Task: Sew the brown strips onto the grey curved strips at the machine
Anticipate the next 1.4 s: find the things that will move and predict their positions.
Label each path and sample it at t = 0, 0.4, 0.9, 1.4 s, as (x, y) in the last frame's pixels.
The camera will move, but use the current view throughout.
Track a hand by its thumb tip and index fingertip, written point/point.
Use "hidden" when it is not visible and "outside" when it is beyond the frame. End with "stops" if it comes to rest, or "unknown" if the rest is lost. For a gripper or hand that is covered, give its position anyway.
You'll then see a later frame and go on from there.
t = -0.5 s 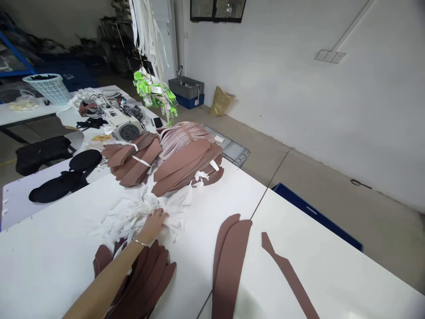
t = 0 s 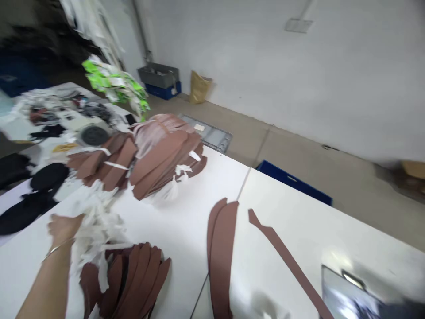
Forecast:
pile of white fabric scraps: (130, 224) (136, 223) (146, 220) (146, 220)
narrow angular brown strip: (286, 255) (286, 255) (286, 255) (285, 247)
small white fabric scrap: hidden (203, 281) (213, 272) hidden

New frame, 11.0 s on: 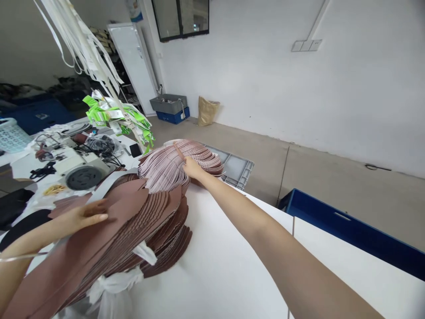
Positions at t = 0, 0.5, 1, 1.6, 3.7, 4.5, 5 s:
bundle of grey curved fabric pieces: (179, 164) (179, 165) (201, 166) (313, 317) hidden hidden hidden
thin brown tie strip: (180, 153) (181, 154) (211, 151) (349, 286) hidden hidden hidden
left hand: (105, 213)/(102, 207) (192, 258)/(188, 262) (174, 242)/(181, 248) (185, 257)/(186, 254) unknown
right hand: (180, 165)/(182, 162) (183, 162)/(188, 160) (213, 160)/(219, 159) outside unknown

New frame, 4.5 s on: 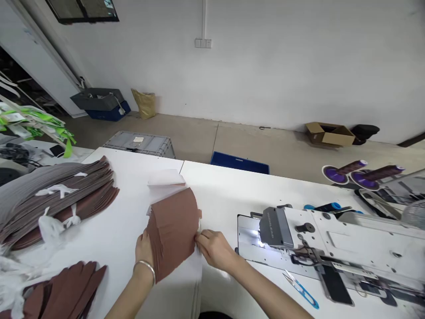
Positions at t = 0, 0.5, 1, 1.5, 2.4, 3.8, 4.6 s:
bundle of grey curved fabric pieces: (173, 232) (159, 263) (160, 267) (157, 275) stops
thin brown tie strip: (199, 217) (178, 222) (173, 225) (153, 230) (171, 223) stops
right hand: (201, 244)/(196, 245) (182, 181)/(177, 173) (175, 221)/(181, 221) (174, 220)/(172, 223) (176, 220)/(176, 221) (177, 221)/(173, 222) (170, 225)/(175, 221)

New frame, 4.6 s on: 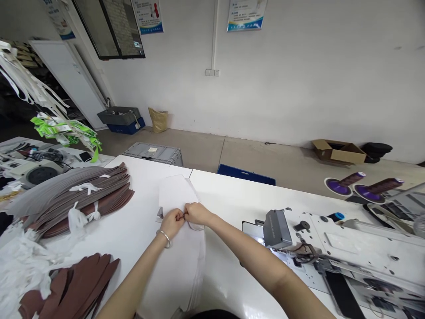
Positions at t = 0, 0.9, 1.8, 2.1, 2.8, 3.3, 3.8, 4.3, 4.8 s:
left hand: (181, 220)/(180, 220) (183, 220)/(175, 222) (173, 218)/(170, 222) (182, 223)/(173, 224) (176, 220)/(173, 225) (168, 229)/(173, 216) (177, 223)/(177, 218) (173, 216)/(170, 220) unknown

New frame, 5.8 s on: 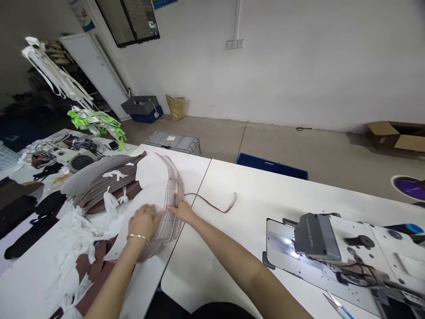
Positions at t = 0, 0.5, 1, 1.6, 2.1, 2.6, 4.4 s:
bundle of grey curved fabric pieces: (154, 206) (148, 216) stops
grey curved piece with brown underside: hidden (149, 208) (131, 195) (124, 176) (146, 221) (122, 208) (227, 224)
grey curved fabric piece: hidden hidden hidden (140, 196) (166, 245) (219, 234) (241, 242)
left hand: (158, 213)/(153, 206) (156, 228)/(157, 222) (119, 201)/(116, 198) (107, 187)/(106, 186) (156, 218)/(153, 222) (130, 176)/(125, 174) (232, 257)/(235, 259)
right hand: (167, 208)/(176, 195) (204, 263)/(202, 267) (226, 273)/(222, 278) (213, 261)/(209, 265) (178, 221)/(180, 220) (235, 222)/(229, 213) (244, 215)/(247, 219)

